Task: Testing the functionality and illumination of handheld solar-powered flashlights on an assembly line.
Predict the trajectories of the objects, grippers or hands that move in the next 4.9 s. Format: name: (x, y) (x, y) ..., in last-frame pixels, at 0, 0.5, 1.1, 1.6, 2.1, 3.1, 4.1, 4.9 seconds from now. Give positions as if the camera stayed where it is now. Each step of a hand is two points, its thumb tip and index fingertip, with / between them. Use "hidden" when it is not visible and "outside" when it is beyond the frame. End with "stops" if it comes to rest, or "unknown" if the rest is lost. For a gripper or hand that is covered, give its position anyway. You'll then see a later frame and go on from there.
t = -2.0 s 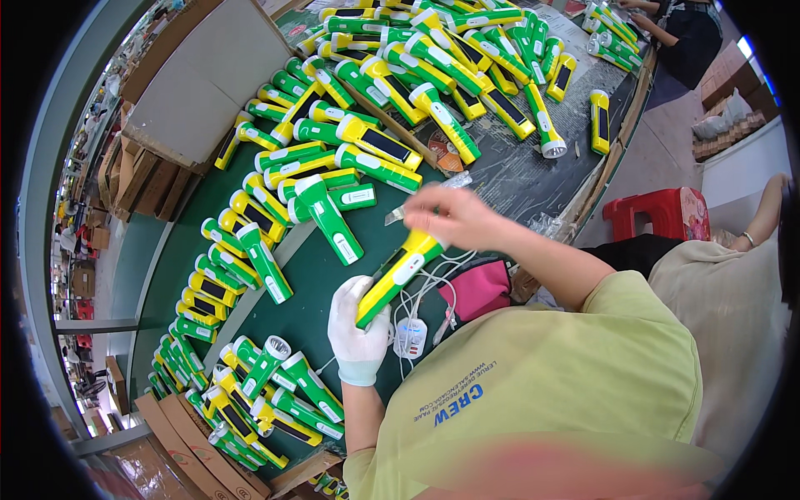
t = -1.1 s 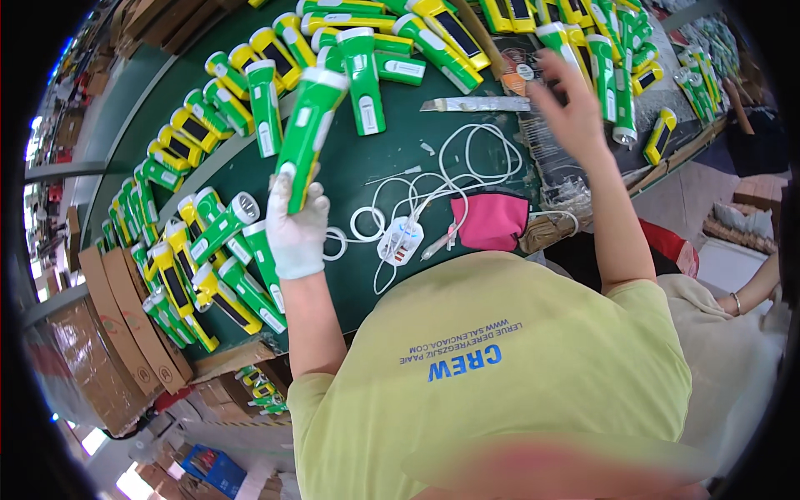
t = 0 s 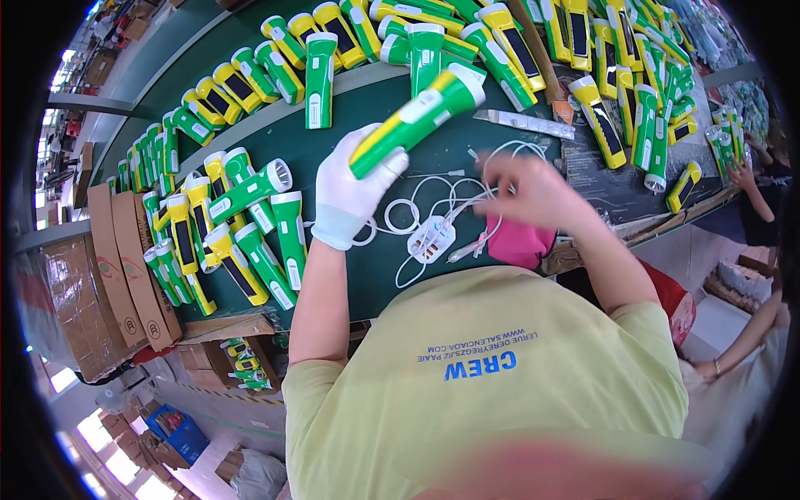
green and yellow solar flashlight: (416, 121) (406, 104) (426, 125) (470, 213) (443, 98) (429, 115) (409, 108) (421, 113)
left hand: (397, 153)/(385, 133) (426, 152)/(431, 105) (411, 91)/(435, 98) (496, 240)/(501, 209) (468, 121)/(440, 87) (441, 87)/(441, 86) (396, 65)/(422, 69) (417, 71)/(435, 75)
right hand: (486, 208)/(483, 169) (518, 185)/(506, 179) (469, 165)/(458, 151) (481, 165)/(477, 116) (431, 72)/(446, 66) (460, 161)/(460, 158) (444, 236)/(449, 230) (453, 243)/(445, 232)

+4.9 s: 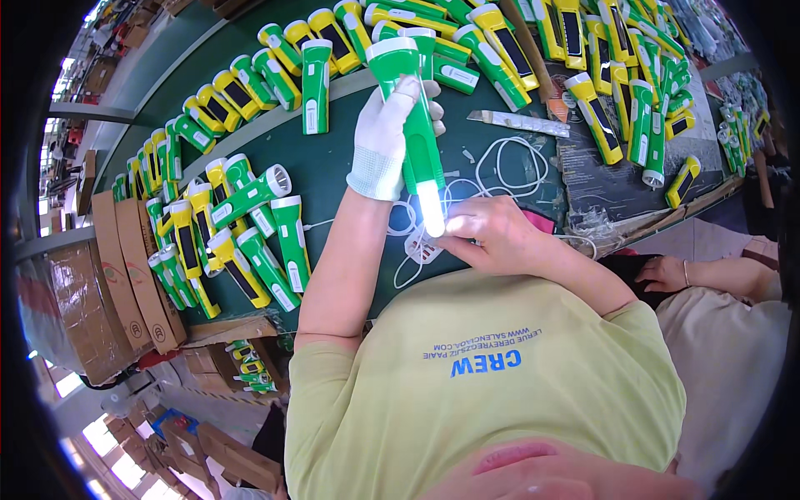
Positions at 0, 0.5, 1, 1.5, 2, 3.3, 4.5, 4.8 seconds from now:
green and yellow solar flashlight: (410, 119) (431, 133) (427, 171) (403, 169) (446, 205) (408, 122) (426, 143) (431, 176)
small white USB test plug: hidden (451, 165) (458, 142) (552, 129) hidden hidden hidden (467, 166)
left hand: (403, 78)/(422, 80) (391, 99)/(440, 98) (411, 128)/(447, 129) (416, 148)/(434, 151) (480, 241)/(484, 216) (408, 94)/(421, 99) (437, 134)/(437, 125) (390, 136)/(446, 127)
right hand: (446, 245)/(437, 234) (463, 173)/(453, 172) (474, 144)/(467, 142) (527, 139)/(546, 130) (466, 192)/(463, 159) (452, 241)/(448, 239) (452, 231)/(435, 224) (485, 163)/(475, 159)

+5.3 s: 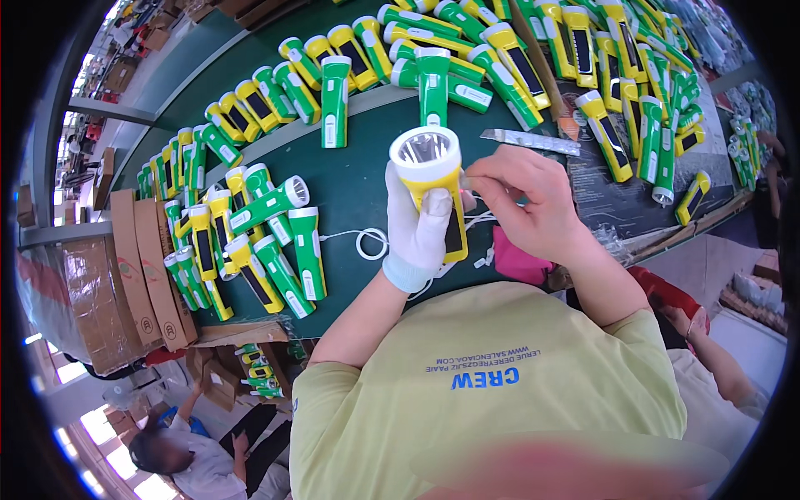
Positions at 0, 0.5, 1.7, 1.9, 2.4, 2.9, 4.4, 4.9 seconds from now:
green and yellow solar flashlight: (436, 194) (455, 172) (481, 128) (484, 120) (636, 138) stops
green and yellow solar flashlight: (432, 90) (432, 90) hidden hidden (445, 149) (430, 159) (476, 252) (415, 153)
small white USB test plug: (469, 182) hidden (607, 104) (567, 76) (510, 123) hidden (471, 210) (503, 167)
left hand: (438, 184)/(439, 156) (462, 173)/(457, 138) (388, 134)/(381, 92) (298, 140)/(285, 121) (447, 126)/(448, 116) (415, 127)/(436, 131) (504, 271)/(507, 234) (404, 110)/(433, 120)
right hand: (485, 179)/(479, 173) (485, 231)/(496, 178) (595, 107)/(546, 84) (533, 83)/(519, 55) (502, 145)/(503, 97) (466, 192)/(459, 183) (476, 243)/(487, 216) (514, 179)/(508, 158)

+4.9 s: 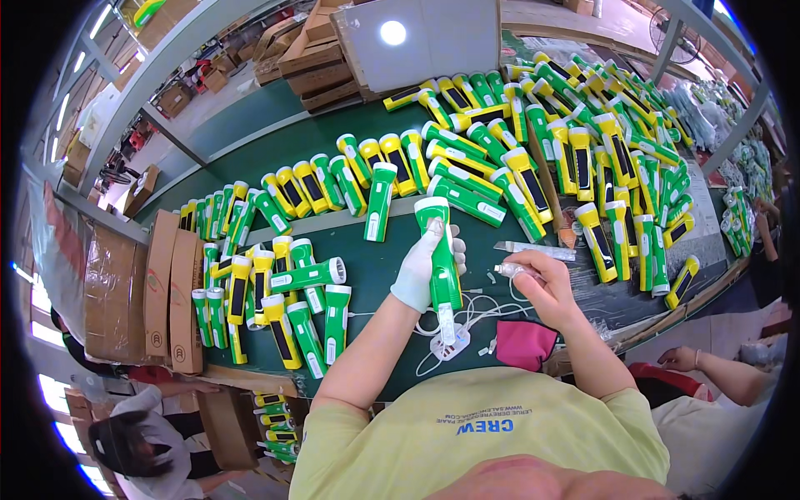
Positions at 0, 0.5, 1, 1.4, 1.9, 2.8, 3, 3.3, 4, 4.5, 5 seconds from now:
green and yellow solar flashlight: (440, 254) (445, 257) (480, 276) (450, 259) (439, 239) (440, 246) (437, 246) (440, 239) (439, 242) (441, 250) (446, 257)
small white USB test plug: (506, 269) (505, 284) (508, 261) (511, 242) (487, 281) hidden hidden hidden hidden hidden hidden
left hand: (436, 219)/(456, 229) (448, 234)/(456, 228) (498, 293)/(488, 263) (452, 229)/(468, 232) (426, 207)/(449, 217) (430, 215)/(453, 222) (428, 215)/(449, 222) (431, 207)/(448, 214) (433, 214)/(448, 217) (435, 220)/(451, 222) (420, 224)/(455, 222)
right hand: (513, 278)/(510, 262) (499, 293)/(510, 283) (480, 254)/(490, 248) (507, 242)/(507, 226) (490, 287)/(490, 282) (463, 339)/(461, 334) (463, 340)/(463, 337) (466, 333)/(466, 330) (463, 341)/(463, 337) (460, 348)/(460, 346) (462, 360)/(453, 352)

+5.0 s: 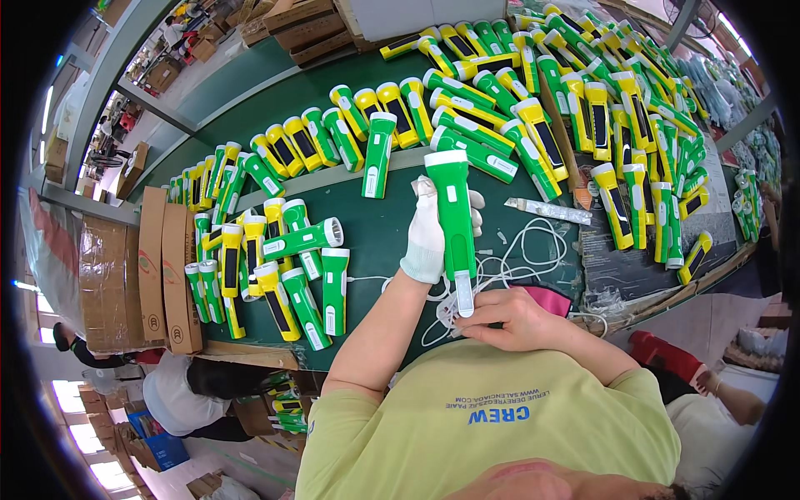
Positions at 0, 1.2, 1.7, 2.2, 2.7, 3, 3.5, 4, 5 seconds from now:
green and yellow solar flashlight: (454, 215) (446, 246) (405, 237) (465, 204) (466, 207) (465, 214) (202, 364) (303, 374) hidden
small white USB test plug: hidden (474, 241) (547, 206) hidden hidden hidden (537, 234) (506, 247) (500, 235)
left hand: (425, 178)/(464, 176) (462, 239)/(452, 216) (361, 205)/(417, 200) (455, 175)/(471, 184) (453, 175)/(472, 183) (456, 184)/(473, 188) (187, 376)/(188, 357) (292, 373)/(299, 366) (283, 345)/(287, 345)
right hand: (471, 331)/(462, 322) (488, 243)/(484, 239) (546, 212)/(554, 201) (461, 245)/(467, 236) (460, 246)/(465, 236) (460, 258)/(464, 247) (516, 239)/(514, 242) (489, 258)/(490, 258) (487, 244)/(491, 243)

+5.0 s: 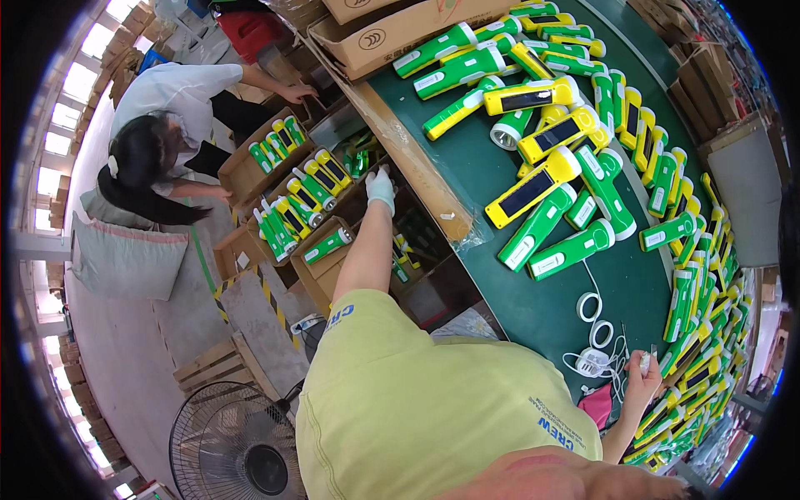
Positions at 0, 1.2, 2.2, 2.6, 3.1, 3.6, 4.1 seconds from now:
green and yellow solar flashlight: (668, 231) (696, 293) (681, 359) (664, 329) (684, 341) (682, 343) (669, 359)
small white USB test plug: (645, 362) (664, 395) (685, 368) (670, 368) (658, 364) (643, 358) (675, 362)
left hand: (387, 162)/(385, 164) (683, 308)/(684, 281) (661, 366)/(683, 349) (680, 307)/(669, 319) (690, 336)/(682, 331) (691, 321)/(682, 332) (687, 328)/(669, 351)
right hand: (636, 356)/(634, 357) (664, 388)/(661, 385) (684, 358)/(690, 349) (675, 373)/(673, 365) (652, 365)/(655, 362) (644, 367)/(642, 358) (677, 368)/(676, 363)

